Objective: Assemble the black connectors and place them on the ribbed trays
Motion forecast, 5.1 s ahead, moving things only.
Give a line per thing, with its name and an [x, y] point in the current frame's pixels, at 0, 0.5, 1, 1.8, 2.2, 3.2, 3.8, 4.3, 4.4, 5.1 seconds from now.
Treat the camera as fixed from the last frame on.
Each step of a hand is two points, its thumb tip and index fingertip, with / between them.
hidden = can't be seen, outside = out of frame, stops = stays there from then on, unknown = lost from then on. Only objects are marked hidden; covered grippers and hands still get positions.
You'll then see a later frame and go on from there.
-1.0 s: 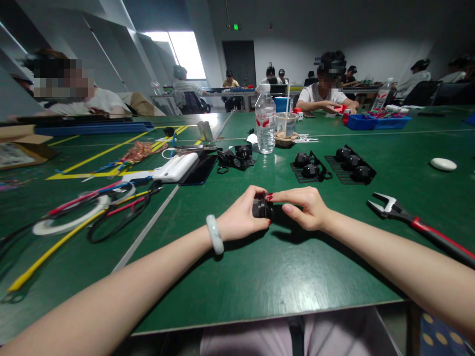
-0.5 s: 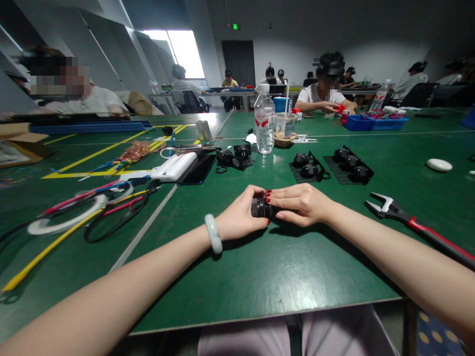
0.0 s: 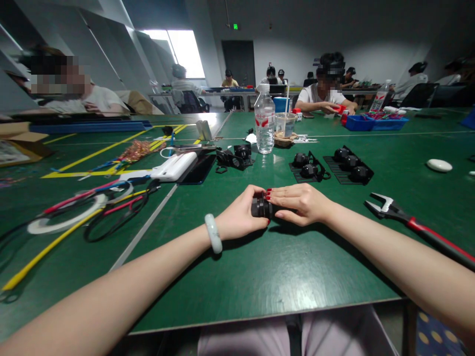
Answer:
right hand: [281, 219]/[268, 206] [284, 233]/[270, 215] [282, 232]/[270, 213] [280, 226]/[269, 208] [282, 223]/[270, 204] [280, 235]/[270, 216] [280, 229]/[269, 211] [282, 238]/[273, 217] [282, 242]/[273, 221] [280, 232]/[268, 216]

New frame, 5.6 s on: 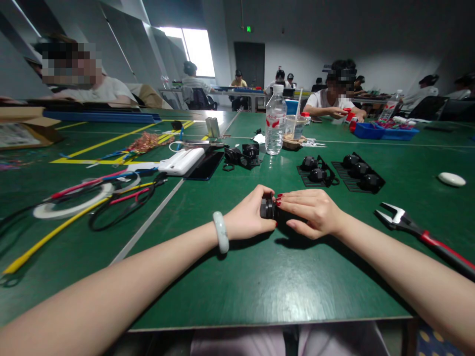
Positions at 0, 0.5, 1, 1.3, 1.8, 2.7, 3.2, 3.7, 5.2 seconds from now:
right hand: [290, 227]/[279, 211] [290, 227]/[279, 210] [290, 241]/[280, 222] [289, 240]/[280, 221] [290, 232]/[280, 217] [298, 224]/[285, 213] [294, 241]/[284, 226] [294, 237]/[282, 222] [289, 205]/[295, 198]

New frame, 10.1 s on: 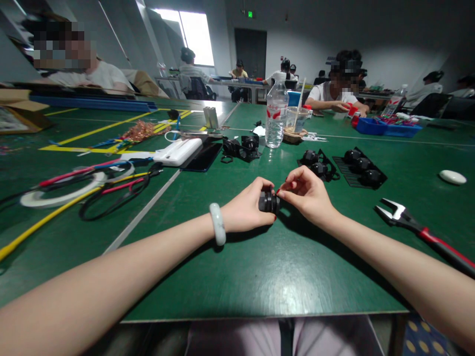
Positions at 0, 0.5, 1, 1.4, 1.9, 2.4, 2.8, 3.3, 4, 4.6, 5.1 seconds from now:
right hand: [281, 196]/[290, 185] [281, 199]/[285, 188] [279, 213]/[279, 197] [279, 210]/[279, 198] [280, 205]/[278, 197] [284, 206]/[279, 195] [291, 230]/[277, 212] [290, 229]/[278, 212] [289, 209]/[290, 202] [292, 205]/[292, 201] [294, 211]/[292, 205]

